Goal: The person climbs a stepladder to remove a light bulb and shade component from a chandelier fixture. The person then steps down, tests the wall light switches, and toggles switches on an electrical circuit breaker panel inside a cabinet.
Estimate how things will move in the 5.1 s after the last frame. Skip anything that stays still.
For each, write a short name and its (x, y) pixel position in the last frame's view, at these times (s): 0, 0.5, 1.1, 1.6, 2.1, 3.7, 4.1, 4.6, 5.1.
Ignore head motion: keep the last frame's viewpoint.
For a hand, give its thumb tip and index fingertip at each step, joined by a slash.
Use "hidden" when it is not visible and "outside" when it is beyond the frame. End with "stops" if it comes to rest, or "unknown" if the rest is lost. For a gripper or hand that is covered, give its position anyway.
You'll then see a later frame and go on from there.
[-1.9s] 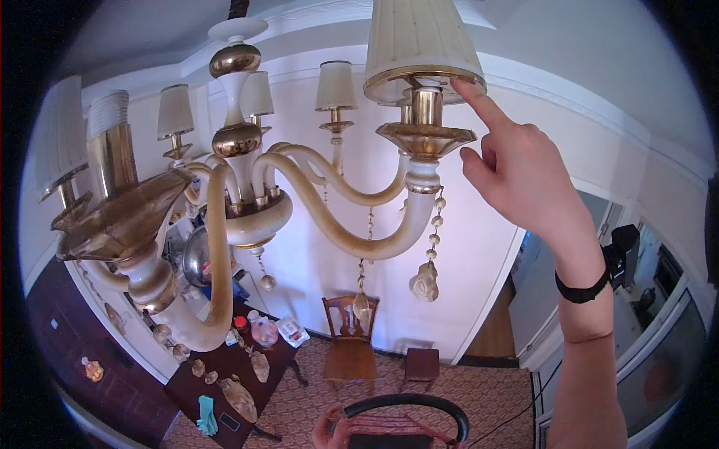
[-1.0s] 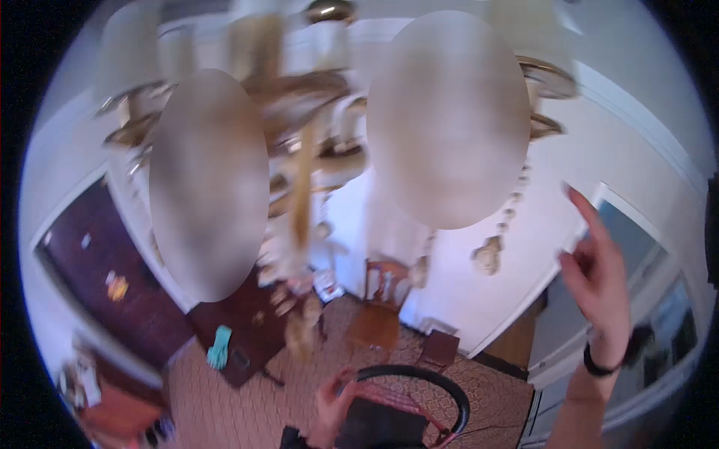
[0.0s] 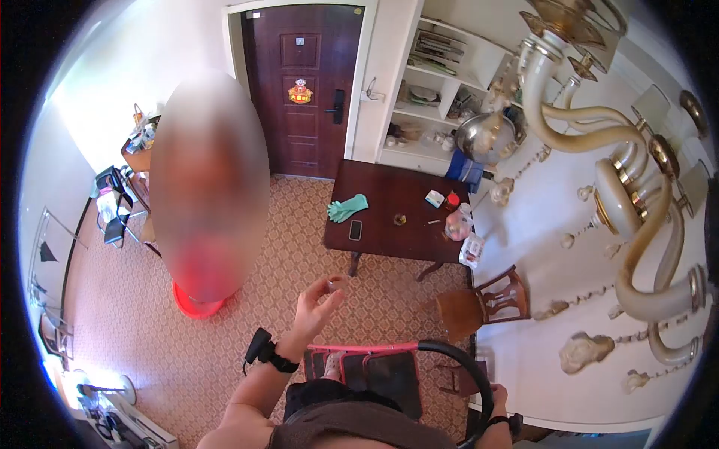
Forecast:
small clear glass lamp ring: (334, 285) (319, 257) (264, 251) (284, 271) (293, 281) (253, 287) (213, 272) (189, 224) (233, 162)
left hand: (340, 291)/(341, 279) (322, 262)/(323, 255) (269, 250)/(269, 246) (287, 274)/(287, 268) (296, 285)/(298, 278) (249, 288)/(252, 284) (212, 274)/(214, 269) (190, 222)/(192, 218) (232, 163)/(234, 158)
right hand: (487, 383)/(488, 384) (483, 396)/(488, 397) (479, 394)/(480, 396) (481, 383)/(480, 389) (508, 389)/(510, 393) (298, 389)/(299, 390) (292, 365)/(294, 365) (265, 247)/(268, 246) (323, 156)/(329, 153)

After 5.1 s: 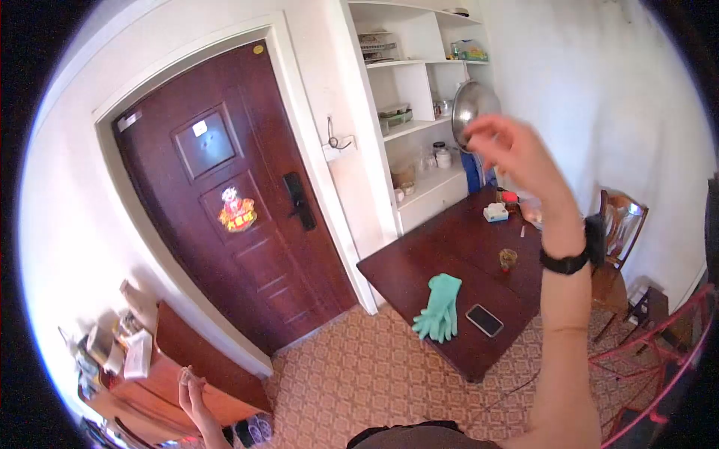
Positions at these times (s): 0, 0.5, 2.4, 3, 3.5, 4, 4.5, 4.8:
small clear glass lamp ring: (188, 375) (217, 224) hidden (341, 165) (386, 161) (380, 156) (327, 135) (316, 133)
left hand: (188, 378)/(187, 364) (217, 226)/(221, 223) (289, 140)/(299, 136) (336, 164)/(347, 170) (381, 158)/(389, 168) (376, 154)/(385, 162) (326, 132)/(334, 138) (316, 130)/(321, 136)
right hand: (472, 139)/(468, 134) (384, 68)/(386, 63) (394, 117)/(397, 113) (425, 184)/(430, 183) (452, 191)/(457, 191) (445, 144)/(447, 142) (387, 59)/(386, 52) (372, 45)/(368, 39)

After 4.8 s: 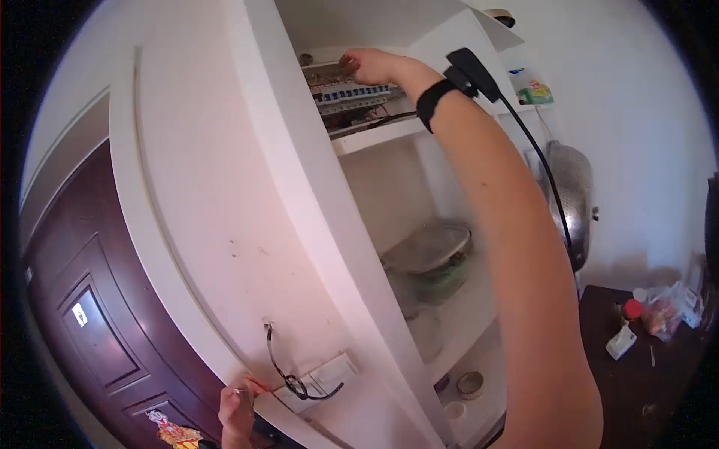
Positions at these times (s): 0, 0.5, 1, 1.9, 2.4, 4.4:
small clear glass lamp ring: (240, 395) (244, 395) (245, 393) (243, 387) (235, 426) hidden
left hand: (233, 396)/(260, 390) (234, 393)/(261, 388) (234, 393)/(263, 390) (231, 387)/(257, 378) (222, 439)/(260, 434) unknown
right hand: (355, 74)/(341, 60) (342, 84)/(325, 79) (346, 86)/(326, 75) (359, 38)/(349, 24) (500, 447)/(458, 420) (294, 409)/(295, 387)

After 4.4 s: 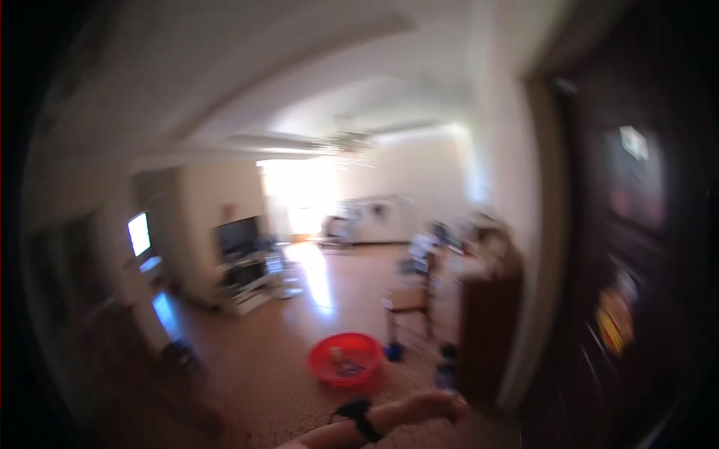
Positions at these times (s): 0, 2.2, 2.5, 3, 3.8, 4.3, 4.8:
small clear glass lamp ring: hidden (351, 350) (276, 332) (223, 319) (163, 304) (153, 306) (146, 292)
left hand: (444, 389)/(460, 403) (345, 341)/(357, 350) (270, 330)/(282, 334) (215, 318)/(224, 319) (157, 303)/(162, 303) (149, 305)/(151, 305) (141, 290)/(143, 291)

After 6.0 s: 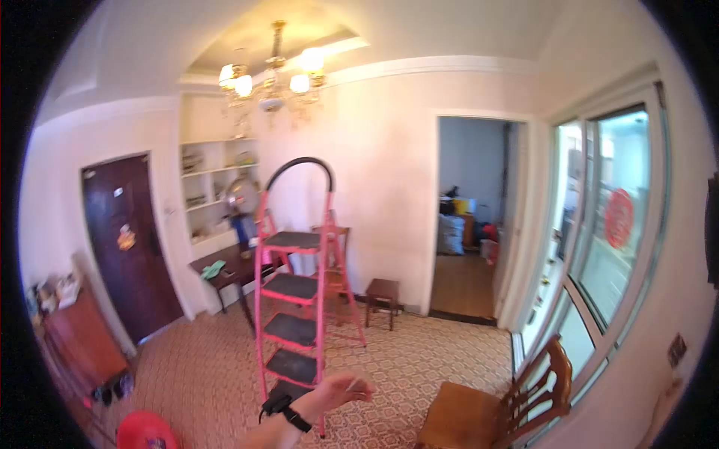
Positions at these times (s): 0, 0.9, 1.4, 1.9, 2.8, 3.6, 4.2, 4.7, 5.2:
small clear glass lamp ring: (357, 387) (315, 399) (312, 403) (214, 379) (145, 315) (229, 443) hidden hidden hidden
left hand: (349, 369)/(364, 382) (309, 379)/(328, 392) (303, 385)/(324, 395) (205, 369)/(221, 377) (143, 309)/(151, 315) (236, 435)/outside unknown

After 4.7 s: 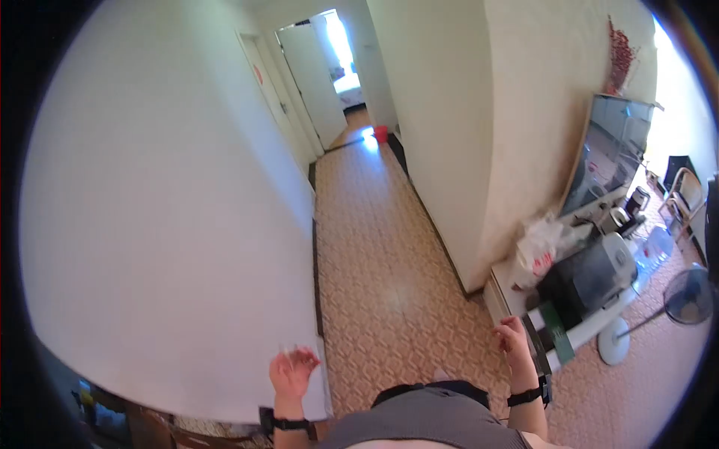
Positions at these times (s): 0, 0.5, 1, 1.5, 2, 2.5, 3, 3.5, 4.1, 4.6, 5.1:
small clear glass lamp ring: (292, 358) (297, 214) (304, 149) (294, 132) (296, 107) (289, 97) (281, 99) (281, 98) (277, 102) (271, 107) (266, 110)
white door with red paper decoration: (271, 99) (271, 99) (271, 99) (271, 99) (271, 99) (271, 99) (255, 117) (253, 129) (247, 138) (240, 142) (240, 142)
left hand: (278, 350)/(301, 350) (287, 209)/(303, 207) (297, 146)/(308, 146) (290, 132)/(298, 131) (292, 106)/(299, 107) (287, 97)/(292, 97) (279, 99)/(284, 100) (280, 97)/(284, 98) (275, 102)/(280, 103) (269, 107)/(273, 107) (264, 110)/(268, 109)
right hand: (498, 323)/(502, 318) (411, 182)/(416, 182) (394, 148)/(398, 149) (350, 115)/(353, 115) (336, 109)/(338, 109) (298, 98)/(298, 99) (282, 109)/(282, 110) (283, 115)/(282, 115) (277, 115)/(276, 115) (300, 118)/(302, 118) (305, 115)/(307, 114)

